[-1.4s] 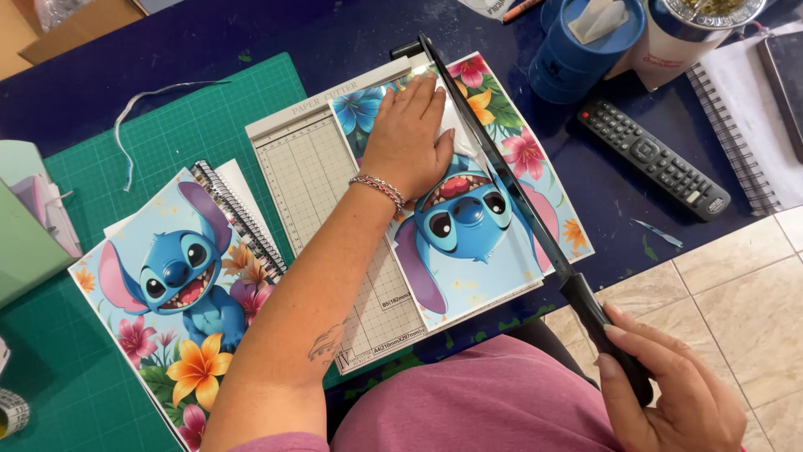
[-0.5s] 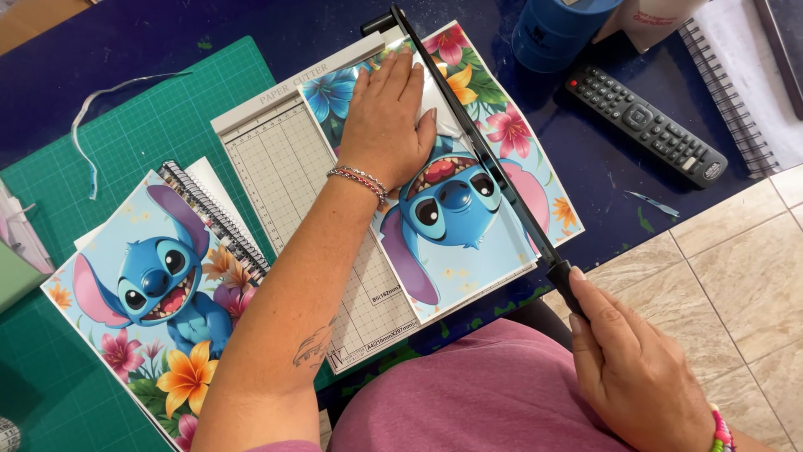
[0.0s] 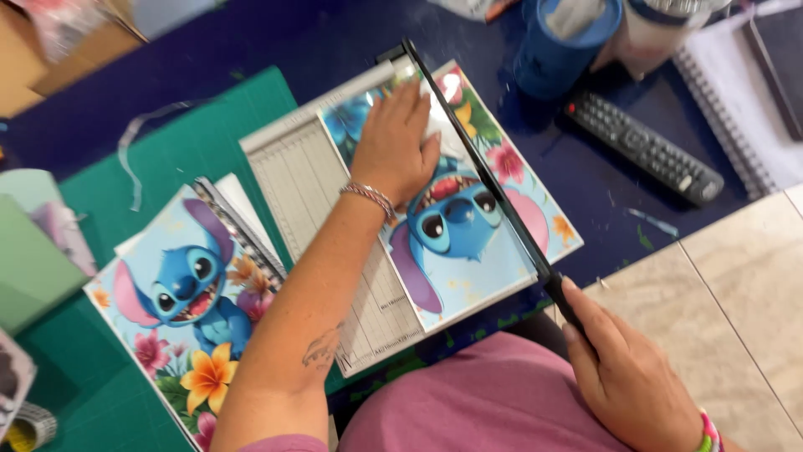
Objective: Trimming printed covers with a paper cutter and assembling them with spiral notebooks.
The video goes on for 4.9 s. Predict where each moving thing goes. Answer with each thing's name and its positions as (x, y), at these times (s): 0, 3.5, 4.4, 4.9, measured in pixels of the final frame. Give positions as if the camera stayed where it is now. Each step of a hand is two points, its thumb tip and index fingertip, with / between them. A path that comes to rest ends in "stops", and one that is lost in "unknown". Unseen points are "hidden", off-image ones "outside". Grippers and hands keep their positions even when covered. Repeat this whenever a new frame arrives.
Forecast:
black paper cutter blade arm: (504, 205) (499, 154) stops
narrow floral printed strip: (507, 161) (514, 163) (524, 310) (435, 242)
trimmed Stitch print with torn edge: (427, 201) (171, 152) stops
right hand: (570, 338)/(568, 282) (534, 234)/(557, 166) (631, 248)/(676, 174) (533, 163)/(545, 155)

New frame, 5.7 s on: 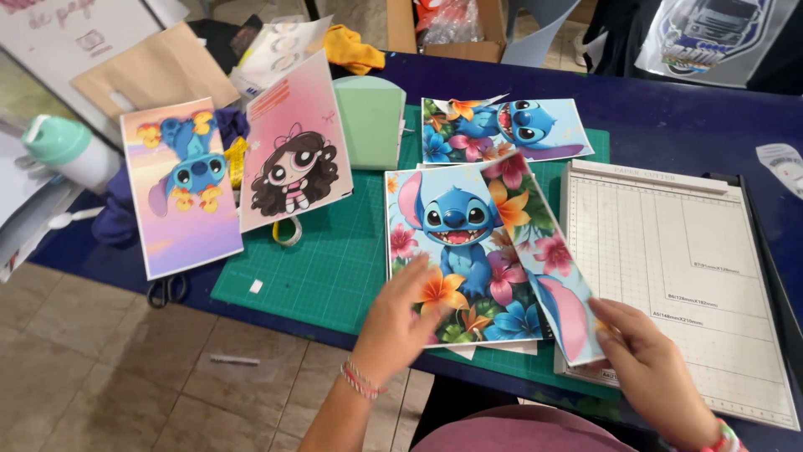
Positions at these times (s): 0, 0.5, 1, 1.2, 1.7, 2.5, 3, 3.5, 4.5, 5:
narrow floral printed strip: (542, 255) (538, 245) (539, 246) (543, 247) (535, 260) (522, 282) (515, 264) (516, 253) (515, 249) (513, 233)
left hand: (442, 305)/(433, 265) (444, 349)/(444, 300) (474, 349)/(471, 300) (493, 355)/(493, 308) (491, 321)/(520, 310) (514, 266)/(498, 228) (508, 257)/(489, 220) (507, 250)/(492, 213) (483, 356)/(470, 297) (454, 351)/(457, 310)
right hand: (603, 335)/(591, 308) (578, 321)/(573, 290) (577, 323)/(572, 289) (582, 325)/(577, 290) (594, 414)/(564, 358) (627, 336)/(638, 301) (625, 345)/(632, 320) (617, 339)/(620, 318) (551, 342)/(532, 315) (562, 317)/(548, 297)

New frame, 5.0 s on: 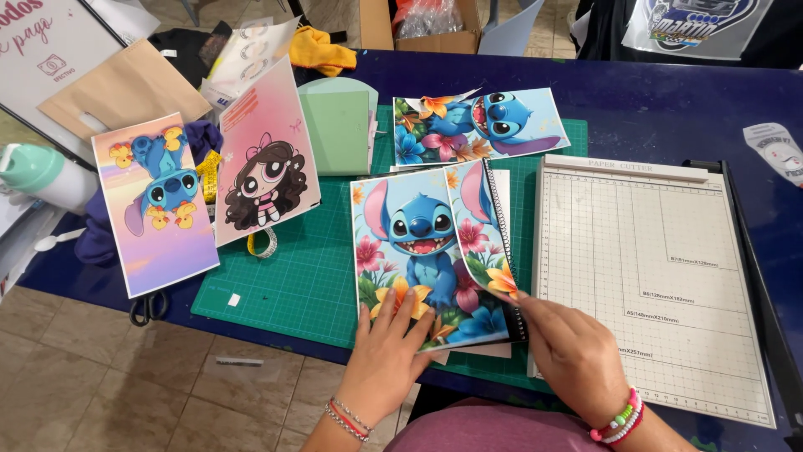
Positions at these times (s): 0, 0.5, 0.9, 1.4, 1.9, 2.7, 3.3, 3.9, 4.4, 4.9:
narrow floral printed strip: (479, 235) (476, 237) (503, 266) (500, 269) (492, 250) (500, 259) stops
full Stitch floral cover print: (424, 260) (391, 234) (430, 254) (426, 254) (413, 251) (428, 258) stops
left hand: (430, 354)/(432, 312) (385, 334)/(390, 293) (417, 350)/(433, 311) (407, 350)/(426, 308) (399, 333)/(417, 296) (421, 353)/(435, 313) (420, 352)/(431, 312) (434, 355)/(433, 314) stops
right hand: (530, 319)/(515, 299) (515, 324)/(499, 303) (502, 336)/(502, 331) (492, 349)/(506, 349) (500, 359)/(504, 322) (499, 367)/(510, 340) (496, 371)/(505, 341) (492, 379)/(503, 314) (494, 375)/(505, 318) (494, 374)/(508, 322)

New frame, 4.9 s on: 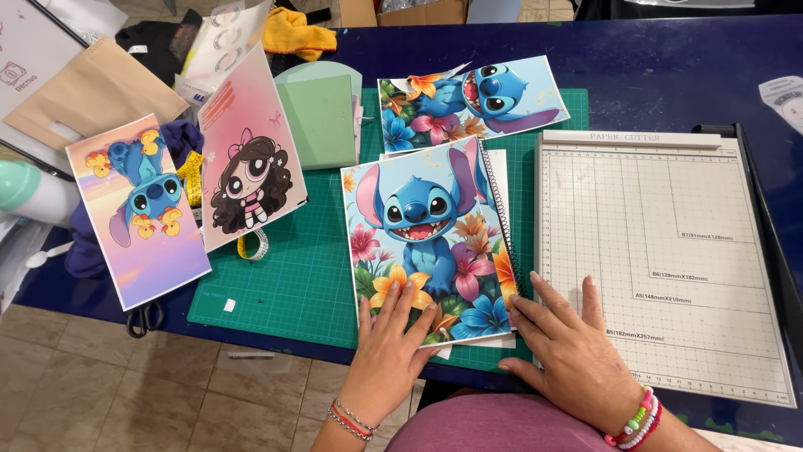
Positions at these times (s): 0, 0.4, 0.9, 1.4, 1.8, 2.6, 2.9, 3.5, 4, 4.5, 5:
left hand: (435, 348)/(436, 307) (435, 348)/(436, 308) (434, 347)/(437, 308) (435, 347)/(438, 308) (434, 347)/(438, 309) (434, 347)/(439, 308) (434, 347)/(439, 308) (441, 348)/(438, 302) (504, 340)/(517, 287) (516, 339)/(516, 288) (513, 341)/(509, 293)
right hand: (500, 365)/(511, 311) (498, 368)/(510, 312) (498, 365)/(509, 308) (499, 364)/(509, 308) (500, 362)/(509, 307) (499, 362)/(509, 308) (500, 361)/(510, 309) (500, 360)/(512, 309) (504, 359)/(512, 311) (527, 333)/(526, 295) (537, 93)/(580, 98)

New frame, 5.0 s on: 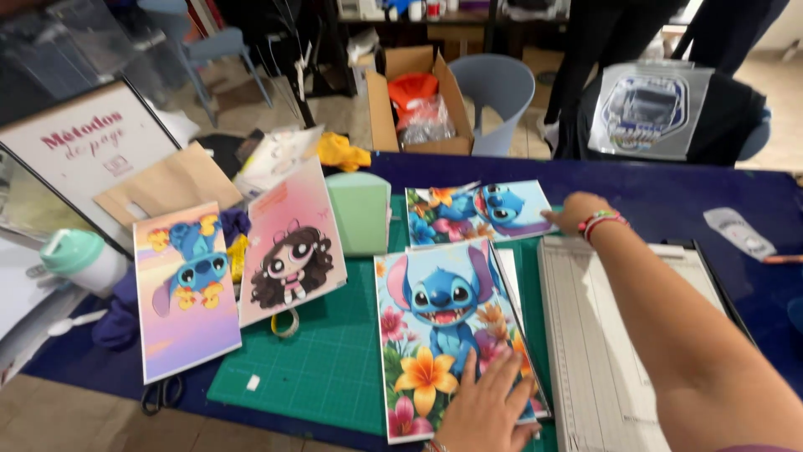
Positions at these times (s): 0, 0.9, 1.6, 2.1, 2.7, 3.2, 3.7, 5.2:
trimmed Stitch print with torn edge: (481, 211) (604, 155) (670, 389) (674, 385) (665, 378) (654, 369) stops
left hand: (541, 430)/(531, 381) (508, 402)/(514, 353) outside/(588, 420) outside outside/(666, 438) outside/(586, 395) outside/(431, 375) (454, 437)/(444, 393)
right hand: (539, 212)/(571, 218) (742, 127)/(740, 118) (706, 274)/(699, 261) outside outside outside outside outside

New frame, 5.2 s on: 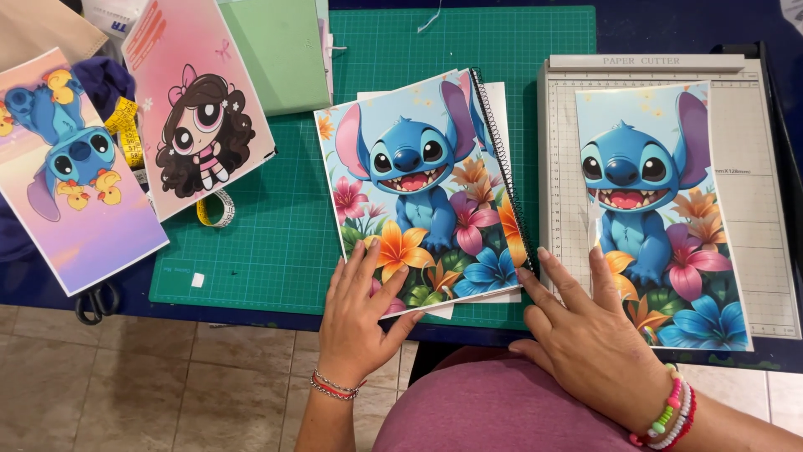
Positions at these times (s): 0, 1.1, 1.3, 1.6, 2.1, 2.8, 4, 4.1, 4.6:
narrow floral printed strip: (503, 201) (501, 199) (500, 198) (502, 198) (405, 77) stops
trimmed Stitch print with torn edge: (661, 216) (661, 216) (661, 216) (661, 216) (661, 216) (648, 219) (516, 170) stops
left hand: (422, 312)/(410, 268) (423, 309)/(408, 268) (423, 308)/(409, 270) (424, 308)/(409, 269) (422, 308)/(410, 266) (404, 311)/(403, 274) (412, 324)/(410, 285) stops
right hand: (507, 348)/(545, 326) (507, 336)/(513, 281) (505, 336)/(511, 282) (507, 337)/(514, 285) (523, 343)/(523, 305) (696, 322)/(762, 272) (541, 243)/(544, 201) (539, 245)/(542, 199) (532, 253)/(538, 200)

